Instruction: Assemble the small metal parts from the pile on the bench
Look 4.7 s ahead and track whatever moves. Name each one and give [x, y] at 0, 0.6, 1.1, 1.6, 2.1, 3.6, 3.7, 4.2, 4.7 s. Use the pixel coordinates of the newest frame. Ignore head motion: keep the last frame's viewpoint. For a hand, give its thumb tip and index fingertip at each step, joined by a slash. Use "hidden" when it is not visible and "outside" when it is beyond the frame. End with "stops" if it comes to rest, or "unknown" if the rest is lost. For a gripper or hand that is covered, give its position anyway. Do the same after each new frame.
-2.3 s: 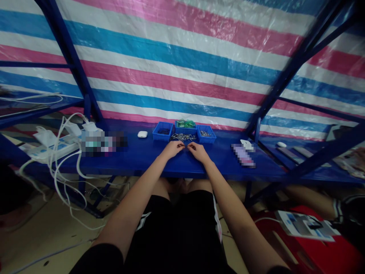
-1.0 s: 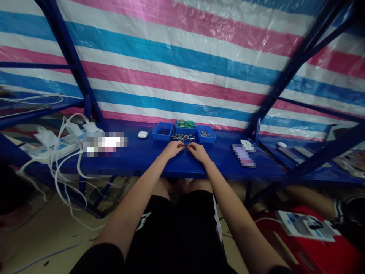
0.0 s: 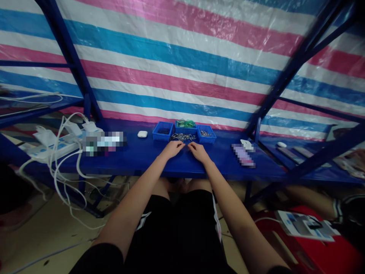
small metal part: [185, 145] [184, 145] [173, 134] hidden hidden hidden hidden hidden hidden
left hand: [185, 145]/[184, 148] [184, 147]/[185, 146] [174, 135]/[173, 134] [179, 145]/[181, 143] [180, 145]/[182, 145] [186, 149]/[186, 149] [186, 149]/[186, 149] [185, 149]/[185, 149] [185, 146]/[186, 146]

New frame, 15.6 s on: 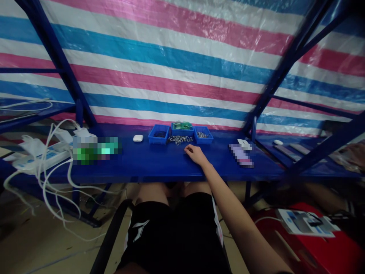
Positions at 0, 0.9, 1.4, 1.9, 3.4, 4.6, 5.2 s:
small metal part: hidden hidden hidden hidden [186, 142] [181, 146] [181, 147]
right hand: [186, 150]/[184, 151] [186, 150]/[184, 151] [185, 150]/[184, 151] [186, 149]/[185, 150] [187, 144]/[184, 143] [182, 148]/[181, 148] [181, 148]/[180, 148]

